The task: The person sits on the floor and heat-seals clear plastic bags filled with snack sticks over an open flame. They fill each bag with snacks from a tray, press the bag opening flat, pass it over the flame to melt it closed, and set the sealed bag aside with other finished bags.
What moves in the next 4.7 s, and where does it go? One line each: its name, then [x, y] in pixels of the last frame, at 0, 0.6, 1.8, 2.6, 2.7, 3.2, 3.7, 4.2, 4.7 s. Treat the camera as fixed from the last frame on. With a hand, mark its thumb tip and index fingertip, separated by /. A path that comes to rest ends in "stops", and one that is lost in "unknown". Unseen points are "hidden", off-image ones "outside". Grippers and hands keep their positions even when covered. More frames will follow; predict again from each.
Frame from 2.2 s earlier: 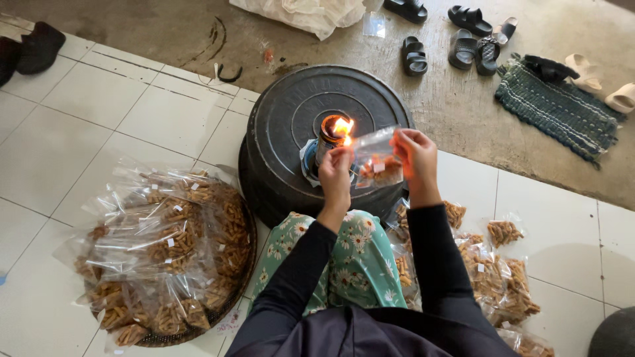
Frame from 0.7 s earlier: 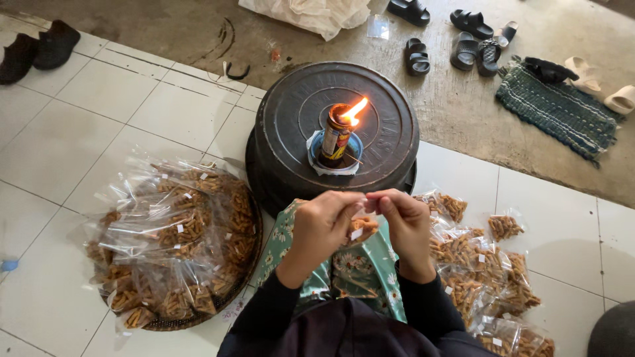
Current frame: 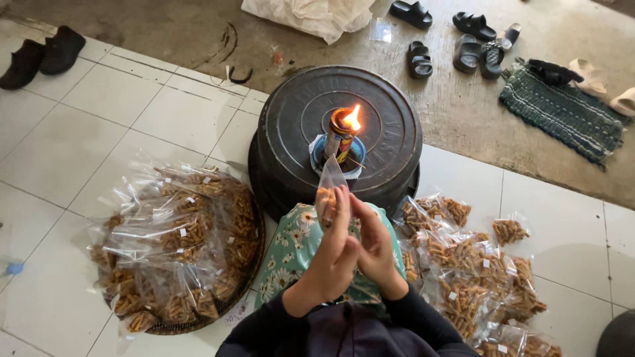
clear bag of snack sticks: [330, 196] [351, 226] [343, 179] [356, 170] [358, 169] [371, 165] [384, 168] [451, 238] [494, 261]
left hand: [355, 239]/[340, 189] [340, 191]/[329, 170] [322, 158]/[322, 157] [337, 150]/[322, 151] [339, 149]/[324, 150] [352, 146]/[335, 150] [370, 149]/[349, 153] [442, 227]/[442, 222] [320, 221]/[323, 214]
right hand: [343, 236]/[353, 195] [383, 199]/[373, 191] [363, 143]/[377, 148] [377, 134]/[390, 143] [379, 133]/[393, 141] [393, 130]/[407, 139] [410, 137]/[423, 148] [468, 226]/[471, 216] [527, 257]/[525, 250]

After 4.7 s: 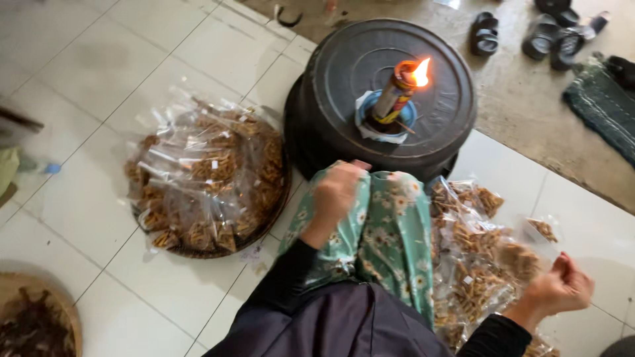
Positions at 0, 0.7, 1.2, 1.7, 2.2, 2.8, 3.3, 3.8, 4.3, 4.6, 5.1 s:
clear bag of snack sticks: [518, 258] [506, 213] stops
clear bag of snack sticks: [210, 167] [203, 169] [194, 175] [279, 156] [378, 188] [380, 220] [379, 226] [378, 227] [377, 230] stops
left hand: [354, 180]/[359, 173] [207, 152]/[189, 181] [186, 167]/[186, 179] [253, 164]/[256, 159] [361, 172]/[355, 168] [356, 186]/[349, 173] [366, 206]/[365, 193] [364, 195]/[367, 191] [385, 204]/[383, 199] [378, 203]/[376, 202] [358, 202]/[356, 198]
right hand: [556, 260]/[556, 253] [482, 265]/[481, 266] [476, 250]/[475, 248] [403, 192]/[406, 175] [410, 168]/[404, 164] [407, 209]/[404, 197] [403, 216]/[403, 199] [403, 212]/[404, 204] [394, 209]/[396, 204] stops

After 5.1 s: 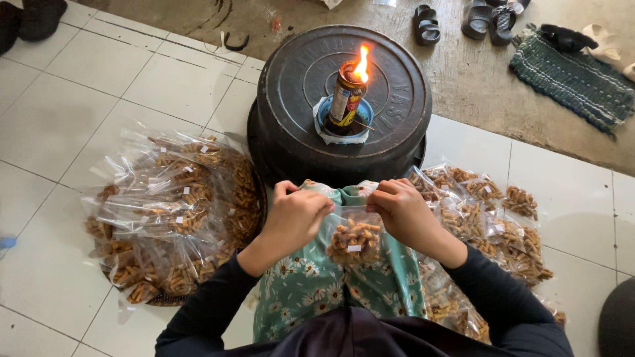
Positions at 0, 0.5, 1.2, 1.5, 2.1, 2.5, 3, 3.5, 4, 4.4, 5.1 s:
clear bag of snack sticks: [354, 237] [352, 240] [346, 223] [355, 194] [366, 173] [366, 151] [364, 144] [366, 142] [367, 139] [366, 141] [368, 137]
left hand: [332, 209]/[330, 205] [345, 209]/[348, 210] [340, 187]/[339, 190] [357, 173]/[353, 174] [360, 145]/[357, 146] [350, 123]/[348, 130] [346, 118]/[347, 124] [347, 115]/[350, 120] [348, 114]/[351, 120] [347, 116]/[349, 122] [347, 114]/[345, 118]
right hand: [370, 206]/[374, 206] [364, 211]/[365, 208] [370, 187]/[363, 184] [376, 170]/[369, 163] [384, 145]/[375, 143] [373, 118]/[368, 118] [369, 110]/[366, 112] [371, 107]/[366, 108] [372, 104]/[368, 105] [369, 105]/[366, 106] [377, 102]/[373, 102]

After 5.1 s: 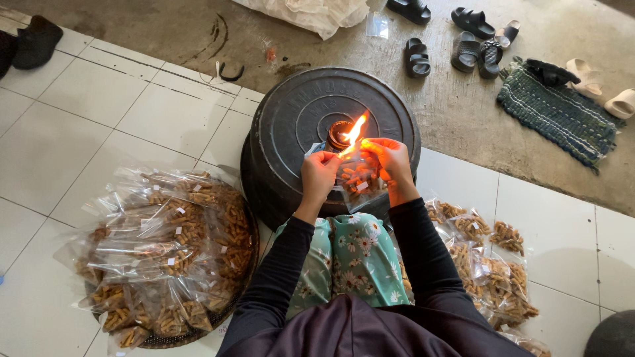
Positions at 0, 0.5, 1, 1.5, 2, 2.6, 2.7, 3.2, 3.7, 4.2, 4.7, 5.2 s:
clear bag of snack sticks: [359, 177] [357, 177] [358, 175] [361, 173] [362, 171] [364, 169] [364, 169] [367, 168] [370, 167] [372, 166] [366, 171] [367, 168]
right hand: [368, 143]/[364, 142] [364, 143]/[361, 143] [366, 140]/[363, 140] [368, 138]/[366, 137] [371, 137]/[369, 137] [373, 136]/[371, 136] [373, 135]/[372, 135] [376, 134]/[375, 133] [381, 132]/[379, 132] [384, 132]/[382, 132] [375, 136]/[372, 135] [376, 133]/[375, 131]

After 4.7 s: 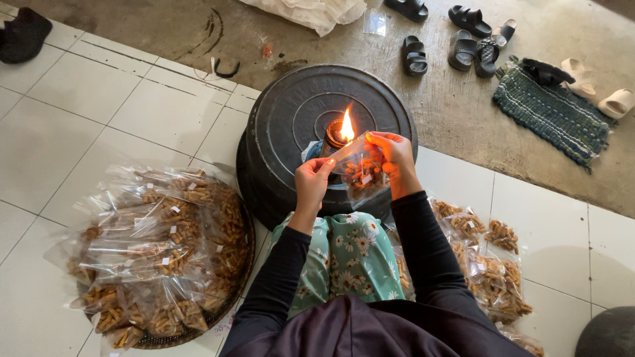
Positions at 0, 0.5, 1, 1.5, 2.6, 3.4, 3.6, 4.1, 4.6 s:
clear bag of snack sticks: [363, 170] [364, 166] [366, 166] [371, 165] [380, 163] [383, 165] [384, 164] [380, 164] [378, 164]
left hand: [331, 160]/[332, 161] [332, 157]/[333, 159] [336, 156]/[337, 157] [339, 157]/[340, 155] [350, 153]/[351, 152] [356, 153]/[356, 152] [356, 153]/[356, 153] [350, 155]/[351, 153] [344, 156]/[345, 156]
right hand: [372, 134]/[370, 134] [374, 131]/[372, 130] [378, 130]/[376, 129] [382, 128]/[380, 129] [392, 126]/[391, 126] [398, 126]/[397, 125] [398, 126]/[397, 125] [394, 126]/[392, 126] [389, 126]/[389, 126]

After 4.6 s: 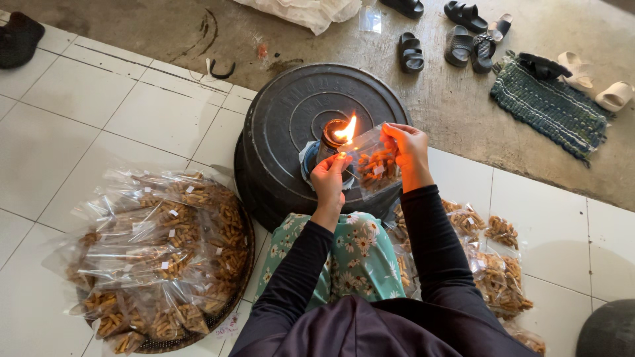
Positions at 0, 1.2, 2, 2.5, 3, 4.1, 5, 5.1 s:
clear bag of snack sticks: [376, 163] [358, 167] [336, 204] [340, 228] [355, 244] [487, 244] stops
clear bag of snack sticks: hidden hidden hidden hidden hidden [152, 235] [314, 251] [322, 250]
left hand: [342, 155]/[343, 156] [324, 164]/[325, 163] [307, 202]/[305, 192] [332, 236]/[335, 223] [355, 256]/[354, 248] [152, 218]/[160, 226] [296, 243]/[299, 234] [299, 243]/[305, 236]
right hand: [387, 125]/[386, 125] [368, 130]/[366, 129] [367, 184]/[364, 181] [361, 228]/[360, 220] [376, 245]/[364, 237] [430, 237]/[431, 241] [320, 242]/[321, 228] [339, 235]/[339, 232]

